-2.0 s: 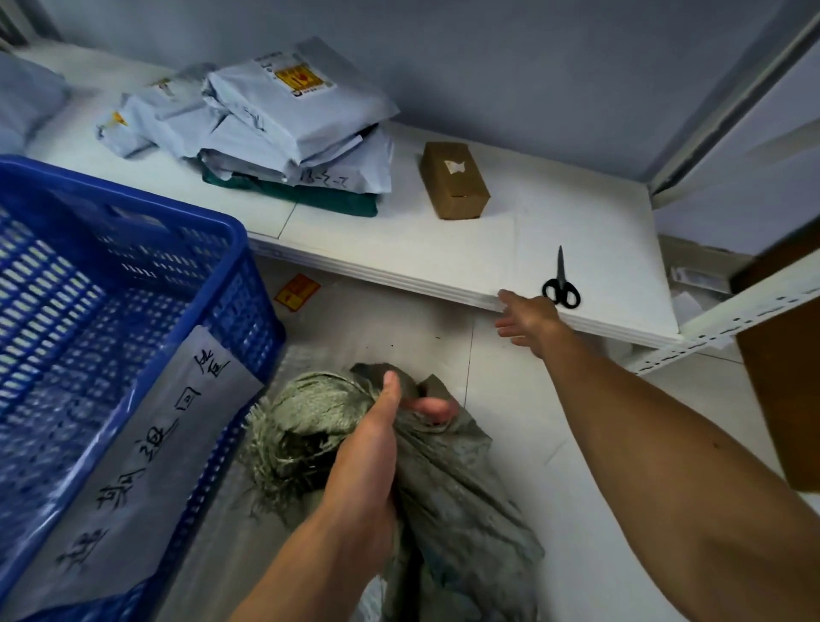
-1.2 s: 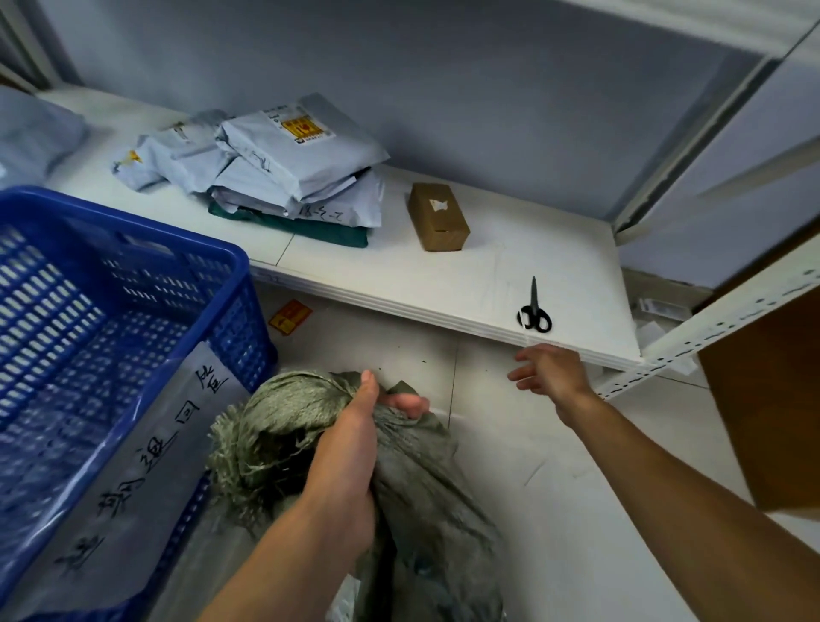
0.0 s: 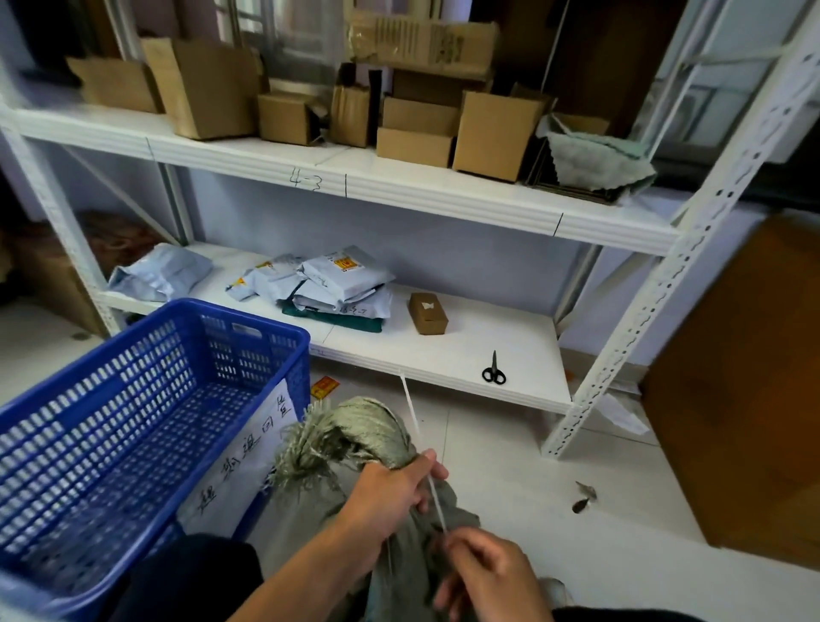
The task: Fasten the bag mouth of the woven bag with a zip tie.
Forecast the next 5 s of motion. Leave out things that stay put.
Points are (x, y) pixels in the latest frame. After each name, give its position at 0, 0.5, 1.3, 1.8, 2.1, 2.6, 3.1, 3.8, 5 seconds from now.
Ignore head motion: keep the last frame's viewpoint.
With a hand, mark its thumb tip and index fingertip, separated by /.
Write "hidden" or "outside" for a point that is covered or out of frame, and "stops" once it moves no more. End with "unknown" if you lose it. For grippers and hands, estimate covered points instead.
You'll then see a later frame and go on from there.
green woven bag: (391, 545) (382, 552) (393, 542) (397, 551) (403, 543) (408, 533) (398, 527) (371, 564) (417, 593)
white zip tie: (423, 455) (426, 487) (430, 468) (436, 477) (436, 484) (417, 476) (415, 433) (393, 530) (373, 466)
left hand: (432, 453)/(448, 481) (434, 476)/(445, 494) (438, 445)/(442, 460) (438, 460)/(427, 482) (445, 464)/(426, 489) (443, 463)/(432, 485) (423, 421)/(417, 464) (418, 431)/(413, 471) (465, 460)/(446, 483)
right hand: (441, 544)/(426, 566) (426, 515)/(424, 527) (429, 494)/(425, 506) (431, 503)/(437, 518) (452, 475)/(448, 448) (444, 478)/(440, 468) (472, 470)/(456, 475) (444, 555)/(446, 581) (432, 492)/(457, 468)

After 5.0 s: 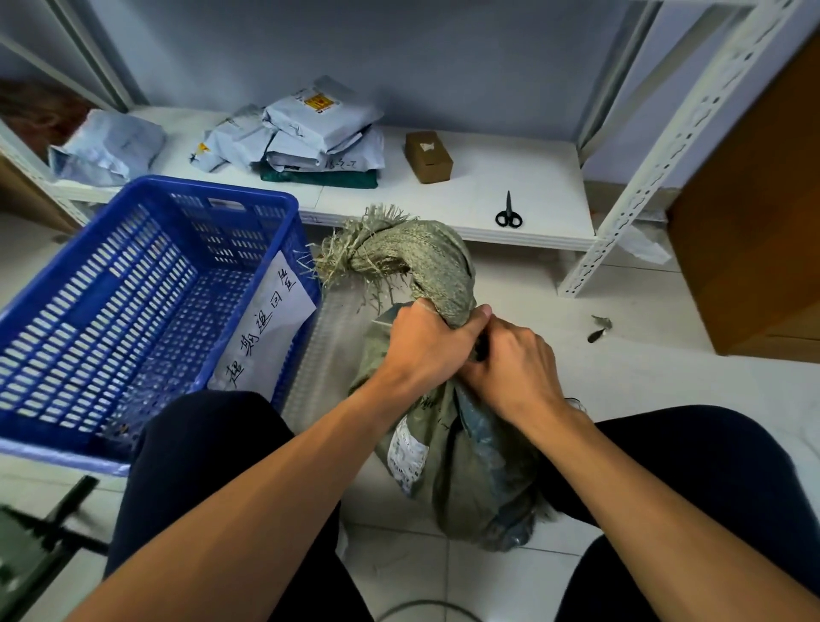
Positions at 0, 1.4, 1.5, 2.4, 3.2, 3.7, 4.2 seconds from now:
green woven bag: (448, 430) (468, 464) (460, 467) (441, 470) (436, 455) (465, 481) (443, 473)
white zip tie: (387, 323) hidden hidden (437, 342) (436, 334) (467, 359) (456, 373)
left hand: (488, 304)/(468, 331) (461, 327)/(445, 337) (454, 328)/(428, 352) (435, 350)/(444, 356) (440, 339)/(434, 355) (461, 356)/(464, 363) (447, 358)/(454, 371)
right hand: (454, 341)/(478, 314) (473, 366)/(472, 331) (471, 368)/(470, 331) (458, 386)/(449, 358) (492, 378)/(479, 377) (506, 355)/(482, 351) (478, 373)/(465, 373)

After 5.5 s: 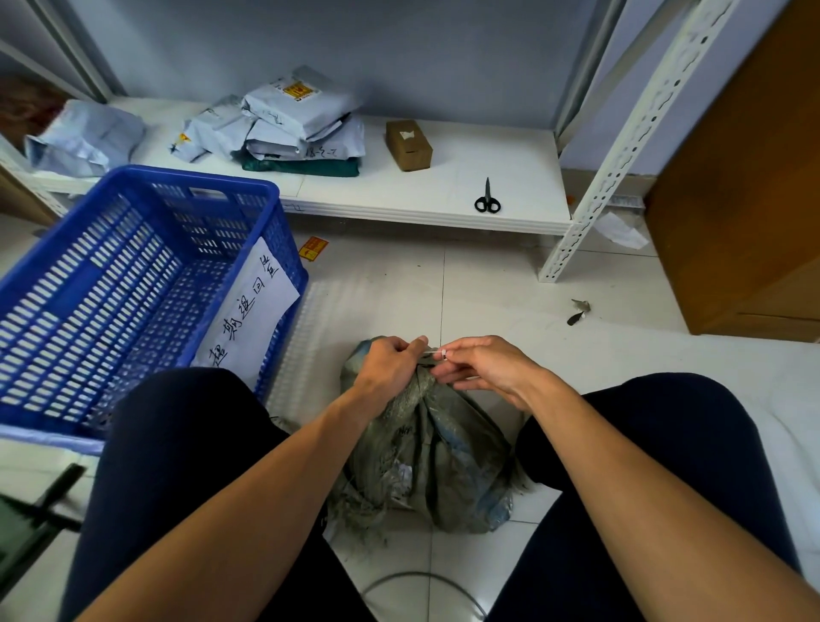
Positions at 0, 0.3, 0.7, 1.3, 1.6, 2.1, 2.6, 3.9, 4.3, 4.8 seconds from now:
white zip tie: (433, 351) (434, 352) (433, 356) (440, 356) (447, 369) (447, 388) (446, 379) (432, 372) (442, 374) (443, 370)
left hand: (425, 334)/(423, 356) (430, 336)/(425, 362) (427, 338)/(429, 363) (436, 346)/(441, 363) (446, 352)/(447, 363) (444, 368)/(448, 377) (434, 369)/(435, 380) (434, 381)/(421, 363) (446, 377)/(437, 362) (440, 383)/(437, 363)
right hand: (447, 354)/(433, 355) (446, 355)/(435, 354) (440, 360)/(433, 359) (450, 355)/(443, 371) (452, 356)/(445, 368) (457, 368)/(450, 377) (477, 354)/(467, 360) (442, 356)/(442, 380) (447, 360)/(446, 383) (450, 356)/(449, 382)

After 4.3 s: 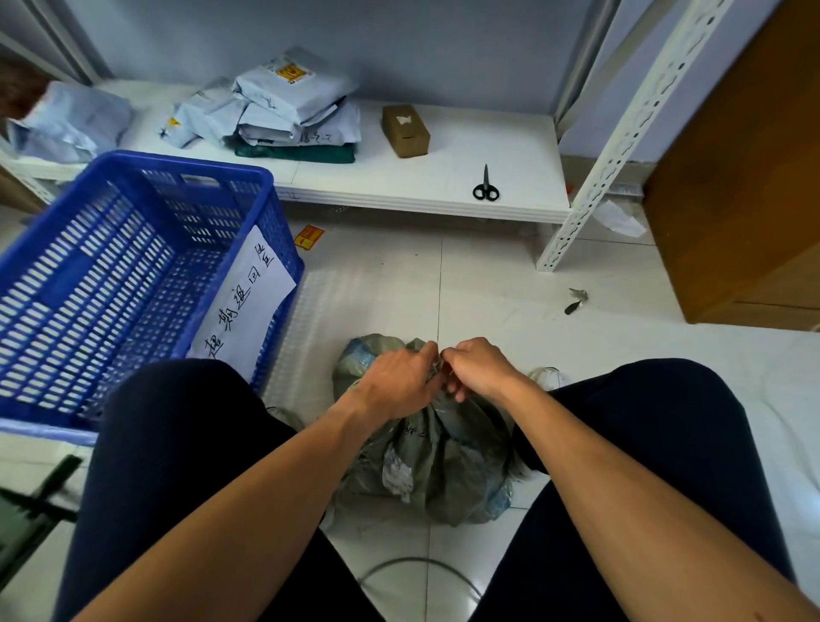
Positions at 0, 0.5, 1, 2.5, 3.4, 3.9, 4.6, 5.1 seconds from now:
green woven bag: (425, 439) (425, 436) (426, 436) (417, 435) (422, 441) (415, 433) (393, 320) (409, 278)
white zip tie: (441, 364) (442, 360) (443, 358) (430, 360) (434, 355) (423, 354) (403, 231) (403, 191)
left hand: (445, 367)/(436, 352) (439, 373)/(436, 354) (439, 384)/(430, 354) (418, 372)/(416, 377) (425, 361)/(427, 363) (414, 336)/(418, 345) (400, 230)/(407, 248) (405, 195)/(415, 205)
right hand: (446, 350)/(445, 373) (449, 346)/(448, 373) (454, 345)/(450, 371) (442, 344)/(438, 367) (444, 346)/(438, 367) (432, 331)/(435, 353) (443, 283)/(440, 290) (456, 220)/(454, 225)

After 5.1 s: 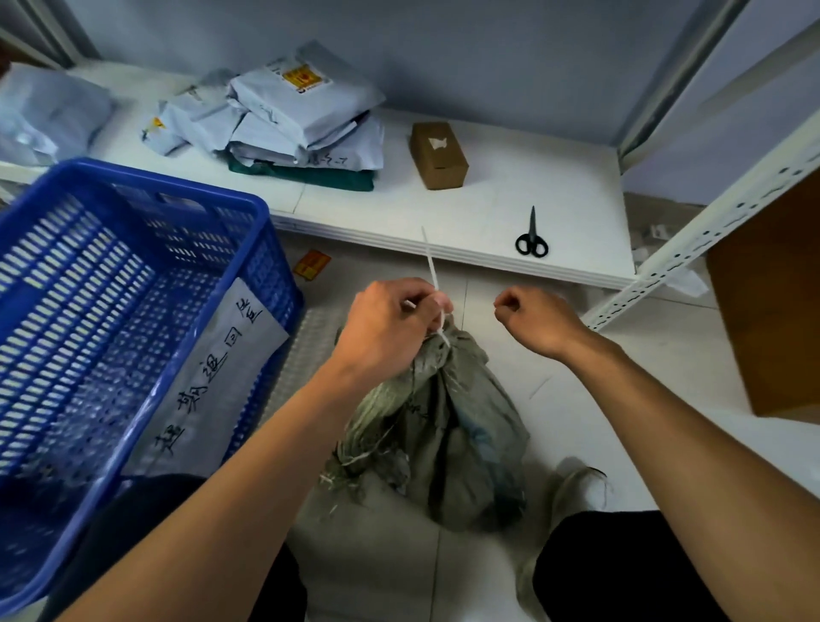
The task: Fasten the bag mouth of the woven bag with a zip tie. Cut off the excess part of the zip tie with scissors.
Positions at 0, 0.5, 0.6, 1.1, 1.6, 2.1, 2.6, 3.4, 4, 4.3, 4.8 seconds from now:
green woven bag: (433, 423) (440, 367) (437, 353) (429, 334) (430, 358) (426, 382) (414, 509) outside outside outside outside
white zip tie: (436, 289) (434, 278) (425, 272) (417, 259) (420, 263) (413, 295) (417, 364) (400, 602) (421, 568) (412, 541) (386, 479)
black-handled scissors: (532, 237) (532, 237) (532, 237) (530, 235) (527, 247) (538, 263) (478, 310) (462, 590) (480, 579) (493, 553) (487, 517)
left hand: (438, 294)/(451, 312) (436, 276)/(444, 291) (429, 270)/(438, 287) (422, 259)/(430, 273) (421, 268)/(435, 284) (416, 296)/(427, 315) (412, 377)/(426, 397) (394, 608)/outside (417, 556)/(446, 560) (413, 552)/(429, 578) (402, 496)/(430, 496)
right hand: (499, 308)/(494, 310) (529, 278)/(538, 264) (527, 278)/(538, 262) (517, 278)/(523, 248) (539, 282)/(534, 266) (545, 295)/(546, 278) (493, 344)/(490, 315) (485, 607)/(462, 555) (512, 567)/(513, 563) (538, 544)/(544, 545) (551, 541)/(556, 518)

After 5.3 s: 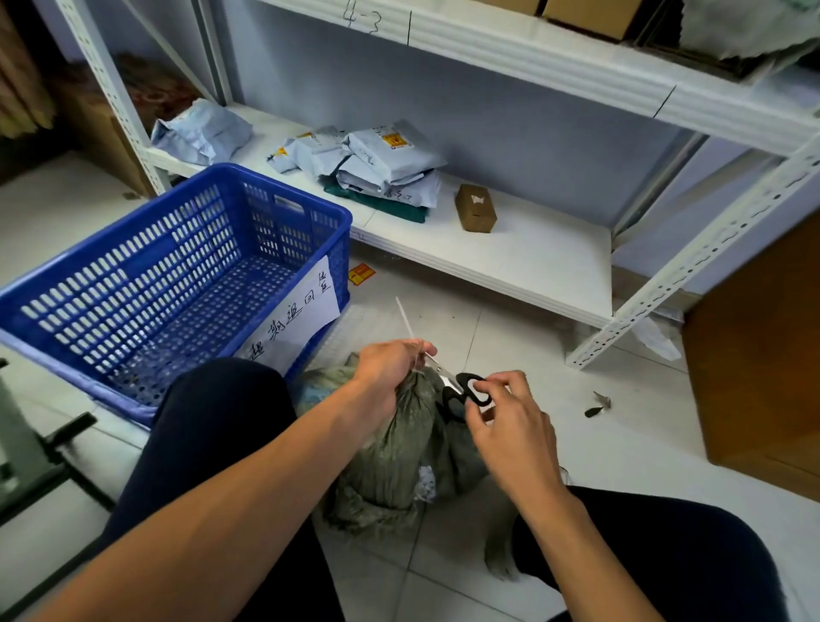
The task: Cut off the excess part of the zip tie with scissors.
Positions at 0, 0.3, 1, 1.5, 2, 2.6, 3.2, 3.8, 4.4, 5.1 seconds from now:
green woven bag: (395, 442) (394, 445) (407, 458) (411, 461) (412, 460) (412, 440) (416, 476) (413, 476) (407, 477) (408, 481)
white zip tie: (411, 336) (409, 336) (420, 342) (442, 346) (445, 346) (438, 335) (439, 384) (442, 388) (433, 389) (440, 395)
black-handled scissors: (455, 383) (452, 386) (460, 391) (475, 400) (476, 402) (471, 422) (466, 415) (464, 420) (455, 428) (455, 426)
left hand: (420, 348)/(435, 353) (417, 346)/(433, 352) (427, 355)/(442, 358) (443, 361)/(460, 369) (444, 359)/(457, 364) (446, 346)/(449, 355) (453, 368)/(459, 377) (450, 374)/(456, 385) (432, 372)/(431, 380) (444, 384)/(442, 388)
right hand: (468, 401)/(475, 386) (466, 402)/(472, 380) (469, 405)/(480, 387) (482, 413)/(495, 406) (469, 420)/(497, 426) (465, 432)/(492, 426) (464, 429)/(488, 419) (466, 436)/(486, 430) (458, 442)/(480, 437) (448, 439)/(476, 423)

